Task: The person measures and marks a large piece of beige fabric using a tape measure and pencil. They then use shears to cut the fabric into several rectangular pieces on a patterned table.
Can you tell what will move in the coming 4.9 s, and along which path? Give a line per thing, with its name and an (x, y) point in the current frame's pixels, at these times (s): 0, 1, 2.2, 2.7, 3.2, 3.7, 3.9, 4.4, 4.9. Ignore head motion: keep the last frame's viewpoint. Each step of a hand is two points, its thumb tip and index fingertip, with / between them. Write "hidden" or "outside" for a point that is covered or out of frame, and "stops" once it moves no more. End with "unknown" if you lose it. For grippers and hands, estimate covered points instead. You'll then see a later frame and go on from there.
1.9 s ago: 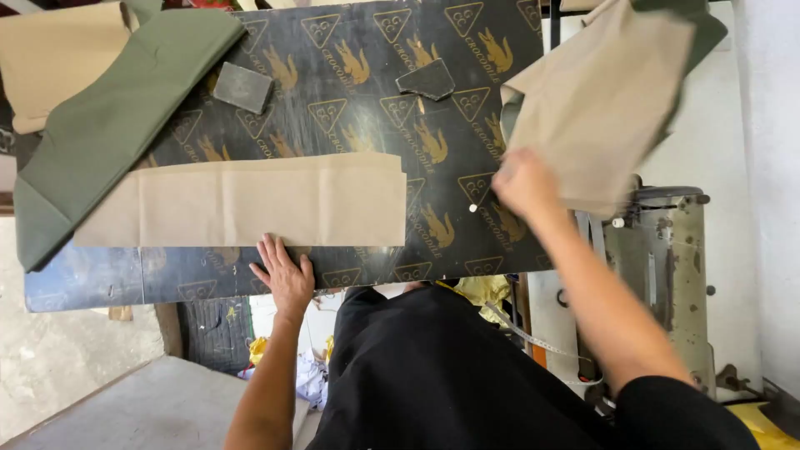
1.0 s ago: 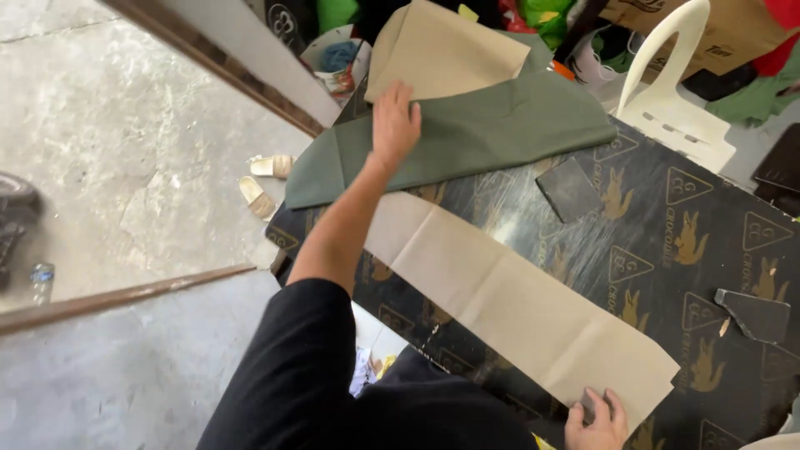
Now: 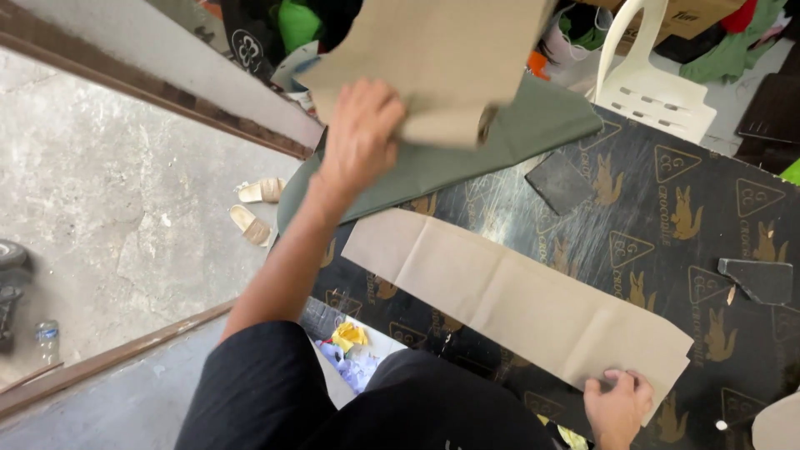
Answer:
folded tan fabric piece: (425, 63) (414, 142) (439, 217) stops
yellow tape measure: outside outside outside outside outside outside outside outside (627, 416)
left hand: (378, 129)/(387, 121) (370, 154)/(342, 130) (527, 369)/(528, 342) (556, 399)/(556, 369) (532, 389)/(545, 363) outside (552, 439)/(546, 427) outside/(565, 439) (666, 401)/(646, 406)
right hand: (595, 384)/(607, 377) (582, 393)/(612, 378) outside outside outside outside outside outside outside

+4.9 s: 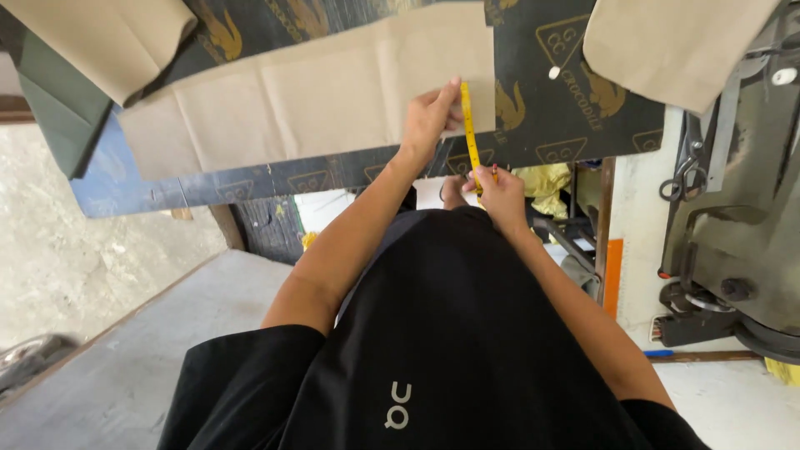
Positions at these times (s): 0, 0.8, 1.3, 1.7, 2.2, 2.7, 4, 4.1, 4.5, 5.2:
yellow tape measure: (470, 131) (478, 135) (477, 134) (478, 129) (477, 130) (475, 133) (348, 144) (348, 145) (346, 146) (345, 159)
orange pencil: (492, 172) (500, 169) (505, 172) (539, 109) (499, 57) (481, 95) (384, 107) (375, 104) (351, 86) (328, 104)
left hand: (456, 80)/(464, 105) (485, 142)/(480, 104) (485, 144)/(481, 99) (484, 142)/(481, 98) (480, 144)/(478, 97) (483, 143)/(478, 96) (345, 163)/(334, 118) stops
right hand: (478, 171)/(468, 181) (482, 167)/(472, 181) (488, 176)/(500, 206) (535, 98)/(516, 116) (486, 61)/(479, 65) (472, 97)/(467, 96) (387, 105)/(386, 96) (378, 102)/(375, 93) (353, 89)/(351, 80) (321, 99)/(325, 104)

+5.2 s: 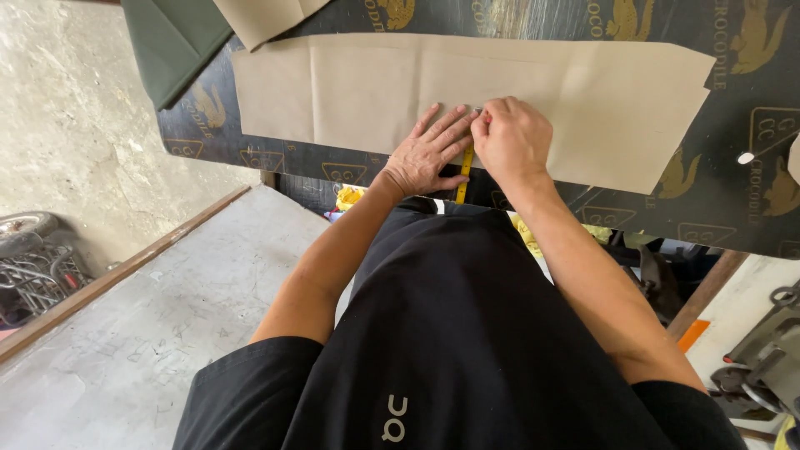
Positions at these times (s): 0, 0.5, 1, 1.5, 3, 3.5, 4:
yellow tape measure: (465, 169) (391, 148) (304, 134) (299, 131) (333, 165) (374, 157) (593, 215)
orange pencil: (513, 135) (493, 144) (467, 139) (349, 125) hidden (451, 272) (667, 301)
left hand: (474, 178)/(479, 134) (398, 168)/(396, 121) (309, 155)/(311, 108) (306, 153)/(307, 108) (335, 149)/(328, 146) outside (618, 235)/(596, 258)
right hand: (483, 114)/(487, 120) (486, 134)/(484, 124) (462, 129)/(460, 118) (338, 120)/(339, 111) (346, 163)/(346, 174) (426, 268)/(426, 276) (644, 283)/(620, 305)

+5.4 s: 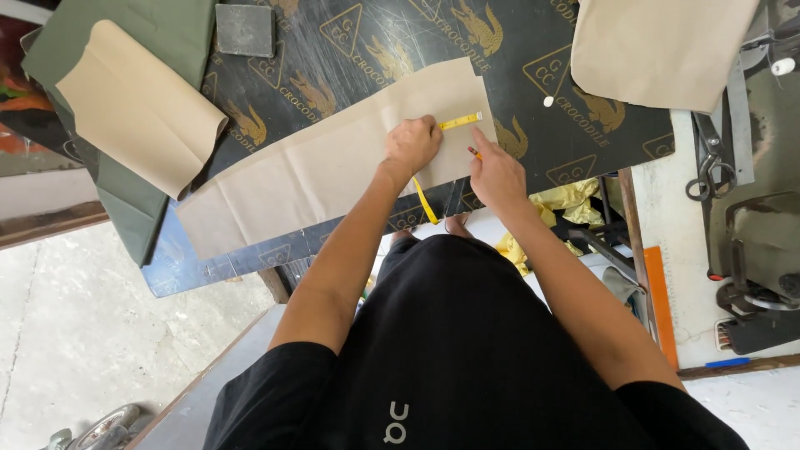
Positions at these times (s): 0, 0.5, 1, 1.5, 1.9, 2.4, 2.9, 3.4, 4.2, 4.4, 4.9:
yellow tape measure: (452, 124) (415, 138) (321, 170) (314, 171) (318, 172) (321, 170) (317, 171) (309, 173) (300, 173) (292, 170) (321, 159)
orange pencil: (475, 153) (464, 148) (473, 142) (390, 157) (327, 169) (328, 173) (305, 179) (282, 187) (254, 195) (251, 194) hidden
left hand: (436, 130)/(432, 133) (395, 146)/(393, 147) (219, 209)/(221, 214) (230, 207)/(227, 207) (231, 207)/(228, 208) (228, 208)/(225, 209) (229, 207)/(226, 207) (229, 207)/(226, 209) (224, 206)/(223, 208) (228, 185)/(231, 187) (264, 201)/(266, 200)
right hand: (476, 160)/(474, 130) (465, 157)/(464, 118) (473, 149)/(471, 110) (371, 141)/(370, 141) (325, 167)/(322, 165) (323, 171)/(319, 169) (299, 179)/(293, 177) (278, 187)/(272, 185) (250, 197)/(245, 193) (246, 195)/(242, 191) (240, 215)/(242, 220)

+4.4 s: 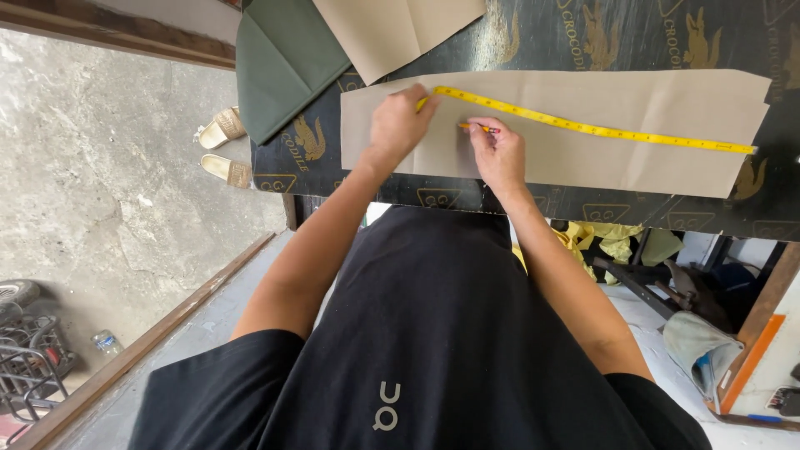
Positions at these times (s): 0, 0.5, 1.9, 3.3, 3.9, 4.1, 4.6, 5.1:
yellow tape measure: (569, 125) (607, 127) outside outside stops
orange pencil: (480, 127) hidden hidden hidden outside outside outside (782, 217)
long dark ruler: hidden hidden hidden hidden outside outside outside (589, 129)
left hand: (439, 101)/(428, 103) (462, 136)/(457, 136) (522, 242)/(548, 227) (779, 141)/(768, 118) outside outside outside (543, 108)/(546, 102)
right hand: (473, 125)/(468, 119) (512, 155)/(497, 159) outside outside outside outside (793, 242)/outside unknown

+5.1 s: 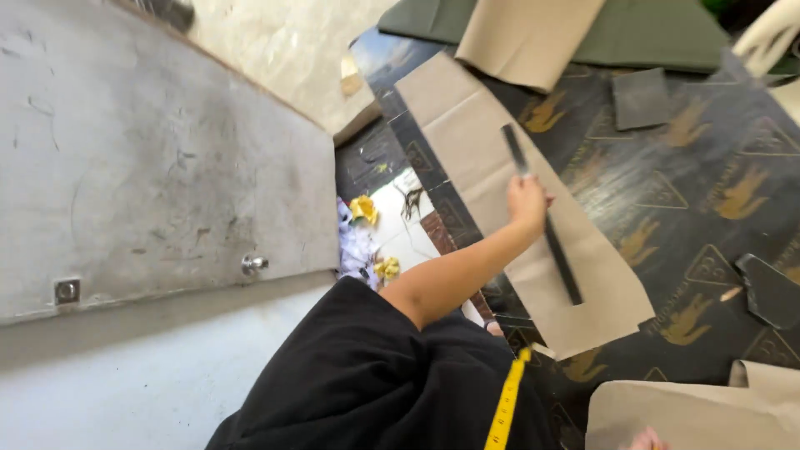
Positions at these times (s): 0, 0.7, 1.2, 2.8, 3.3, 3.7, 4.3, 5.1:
orange pencil: (590, 434) (613, 314) (613, 330) hidden (607, 360) (596, 312) (544, 222) (517, 194)
long dark ruler: (541, 215) (517, 235) (532, 259) (538, 274) (536, 265) (478, 173) (483, 160) (471, 144)
left hand: (533, 178)/(538, 180) (535, 260)/(517, 216) (562, 309)/(534, 251) (563, 317)/(533, 258) (565, 315)/(534, 256) (506, 208)/(474, 158) (500, 185)/(471, 135) (496, 187)/(469, 134)

